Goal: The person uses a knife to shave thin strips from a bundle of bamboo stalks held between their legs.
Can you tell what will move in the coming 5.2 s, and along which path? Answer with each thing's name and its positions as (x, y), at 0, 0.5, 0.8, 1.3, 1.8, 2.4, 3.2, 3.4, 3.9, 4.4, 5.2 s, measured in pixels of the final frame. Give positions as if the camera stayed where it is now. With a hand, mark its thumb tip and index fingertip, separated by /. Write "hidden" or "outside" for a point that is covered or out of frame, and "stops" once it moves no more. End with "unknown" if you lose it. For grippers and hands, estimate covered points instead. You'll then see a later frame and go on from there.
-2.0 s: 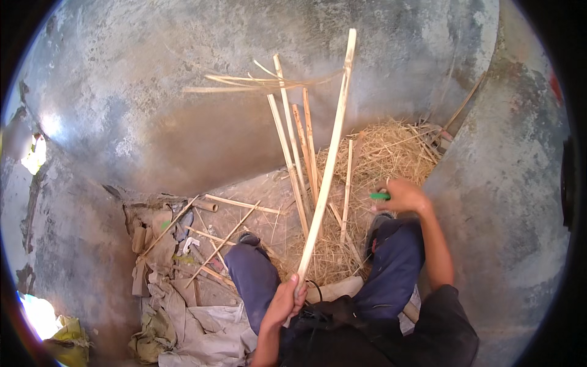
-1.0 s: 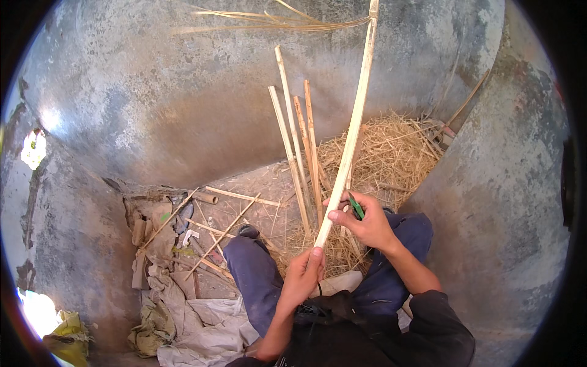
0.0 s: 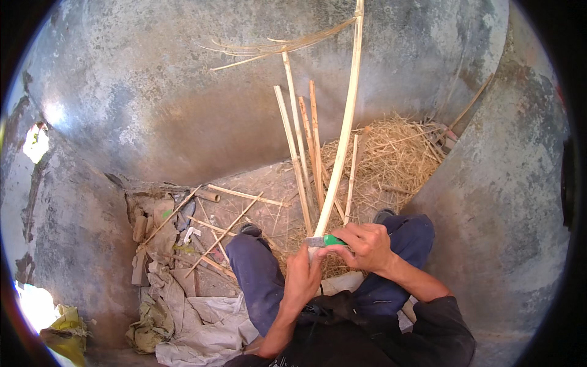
long pale bamboo strip: (347, 128) (344, 133) (341, 138) (362, 154) (327, 140) (335, 137) (339, 133) (350, 131) (363, 135) (364, 149) (358, 190)
green utility knife: (332, 240) (336, 231) (335, 228) (385, 174) (337, 246) (338, 233) (343, 232) (341, 231) (342, 234) (340, 235) (400, 143)
left hand: (323, 246)/(316, 254) (315, 251)/(313, 251) (312, 252)/(310, 255) (318, 276)/(314, 282) (324, 258)/(318, 259) (319, 255)/(318, 257) (312, 257)/(310, 251) (310, 255)/(308, 247) (325, 251)/(318, 246) (322, 252)/(318, 252) (305, 288)/(304, 294)
right hand: (329, 247)/(334, 236) (332, 238)/(339, 227) (331, 234)/(337, 223) (377, 173)/(381, 175) (333, 254)/(337, 242) (332, 240)/(339, 229) (321, 243)/(324, 219) (320, 234)/(325, 221) (335, 242)/(341, 227) (336, 241)/(343, 229) (395, 142)/(396, 142)

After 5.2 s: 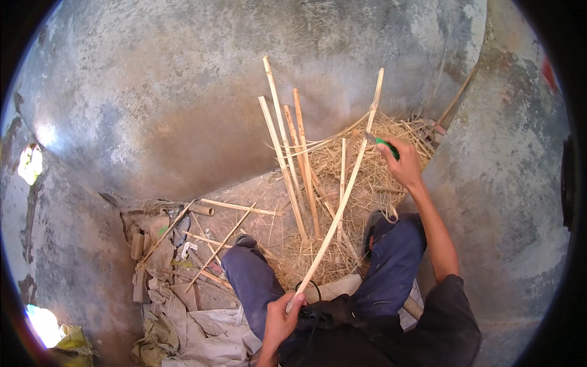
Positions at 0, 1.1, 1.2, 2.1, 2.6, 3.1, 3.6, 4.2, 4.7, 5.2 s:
long pale bamboo strip: (347, 195) (332, 157) (331, 157) (322, 167) (331, 152) (324, 174) (327, 192) (315, 184) (313, 214) (319, 223)
green utility knife: (385, 145) (322, 249) (323, 245) (339, 226) (321, 253) (337, 218) (355, 157) (364, 151) (357, 151) (368, 133)
left hand: (302, 296)/(301, 302) (306, 265)/(303, 264) (306, 266)/(303, 265) (301, 272)/(305, 273) (308, 261)/(309, 261) (305, 270)/(308, 274) (299, 285)/(302, 291) (280, 287)/(284, 294) (262, 292)/(259, 294) (259, 298)/(252, 293)
right hand: (380, 144)/(381, 144) (318, 253)/(326, 241) (320, 248)/(328, 238) (333, 232)/(337, 221) (317, 260)/(323, 250) (332, 222)/(337, 214) (349, 159)/(351, 157) (356, 152)/(352, 147) (351, 155)/(349, 136) (357, 134)/(357, 148)

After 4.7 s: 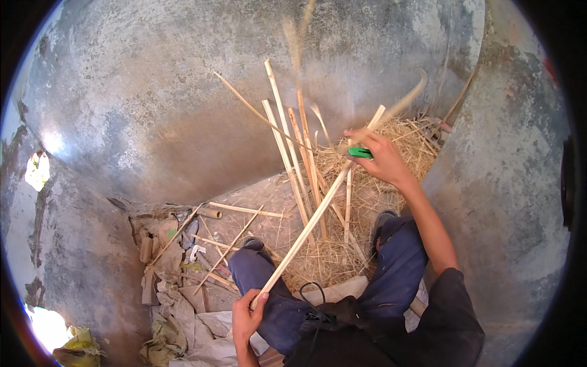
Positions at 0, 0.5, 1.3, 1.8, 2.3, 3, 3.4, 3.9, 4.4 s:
long pale bamboo strip: (316, 217) (323, 226) (297, 260) (313, 248) (326, 244) (322, 256) (318, 258) (318, 262) (324, 250)
green utility knife: (360, 152) (371, 133) (343, 179) (353, 200) (375, 187) (385, 197) (360, 242) (355, 242) (353, 231)
left hand: (266, 294)/(264, 296) (265, 299)/(257, 295) (328, 226)/(325, 237) (335, 221)/(334, 220) (327, 205)/(346, 232) (324, 232)/(343, 253) (317, 235)/(336, 251) (322, 239)/(332, 246) (331, 234)/(333, 240)
right hand: (353, 156)/(351, 138) (360, 135)/(361, 149) (326, 176)/(335, 193) (336, 204)/(333, 183) (349, 193)/(348, 178) (355, 205)/(353, 186) (356, 245)/(358, 240) (351, 247)/(357, 242) (351, 235)/(358, 230)

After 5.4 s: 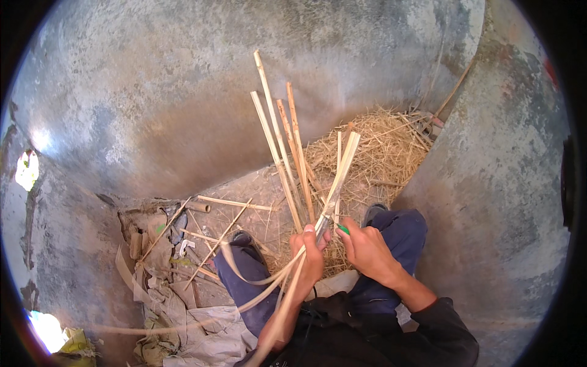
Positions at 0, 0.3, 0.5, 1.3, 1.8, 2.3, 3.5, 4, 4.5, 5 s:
long pale bamboo strip: (313, 248) (313, 247) (311, 245) (312, 242) (318, 238) (315, 243) (322, 246) (328, 246) stops
green utility knife: (344, 229) (335, 223) (345, 217) (320, 192) (324, 172) (353, 189) (344, 230) (343, 230) (346, 229) (342, 224)
left hand: (308, 225)/(325, 235) (313, 225)/(326, 235) (300, 218)/(325, 226) (335, 230)/(330, 231) (327, 219)/(333, 237) (306, 218)/(331, 233) (324, 235)/(316, 233) (330, 233)/(321, 233) (335, 233)/(324, 232) (332, 228)/(324, 229)
right hand: (341, 232)/(347, 229) (337, 227)/(343, 224) (335, 220)/(335, 218) (316, 213)/(316, 206) (314, 189)/(310, 177) (339, 198)/(339, 189) (344, 236)/(350, 231) (345, 236)/(352, 232) (339, 234)/(348, 228) (336, 229)/(339, 224)

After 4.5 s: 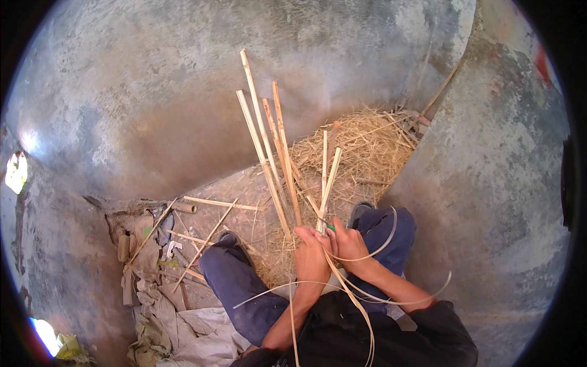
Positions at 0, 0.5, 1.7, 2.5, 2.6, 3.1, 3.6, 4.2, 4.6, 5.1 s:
green utility knife: (331, 228) (327, 223) (354, 198) (361, 204) (362, 204) (364, 201) (368, 200) (366, 216) (351, 237) (348, 234)
left hand: (320, 232)/(309, 232) (317, 227)/(309, 229) (313, 241)/(310, 250) (326, 229)/(327, 227) (327, 228)/(327, 226) (323, 229)/(317, 227) (334, 233)/(337, 236) (324, 230)/(327, 238) (334, 236)/(322, 230) (327, 230)/(320, 231)
right hand: (325, 233)/(333, 227) (321, 228)/(324, 222) (333, 203)/(334, 192) (339, 211)/(335, 196) (340, 210)/(336, 195) (342, 206)/(338, 190) (347, 208)/(339, 191) (357, 224)/(356, 215) (347, 242)/(347, 236) (344, 239)/(347, 233)

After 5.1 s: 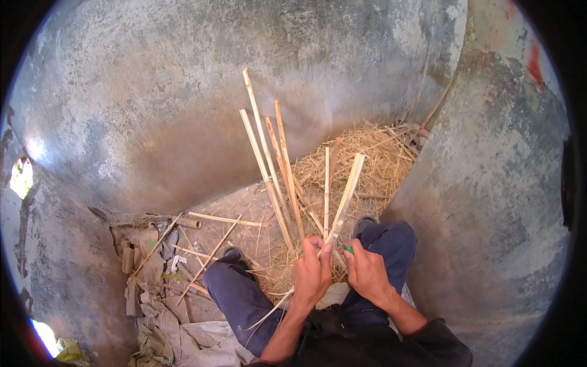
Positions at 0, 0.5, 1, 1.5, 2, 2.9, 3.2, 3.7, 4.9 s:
green utility knife: (349, 249) (341, 242) (335, 237) (332, 233) (333, 233) (360, 210) (363, 211) (365, 214) (378, 200)
left hand: (328, 245)/(322, 246) (321, 241)/(316, 244) (318, 239)/(313, 241) (318, 237)/(313, 239) (319, 236)/(314, 235) (326, 230)/(325, 223) (326, 228)/(325, 227) (304, 197)/(304, 198) (337, 227)/(336, 224)
right hand: (345, 254)/(347, 248) (339, 247)/(345, 245) (335, 243)/(342, 240) (334, 241)/(340, 238) (332, 239)/(336, 235) (339, 212)/(342, 205) (340, 213)/(342, 205) (341, 216)/(343, 207) (357, 200)/(354, 187)

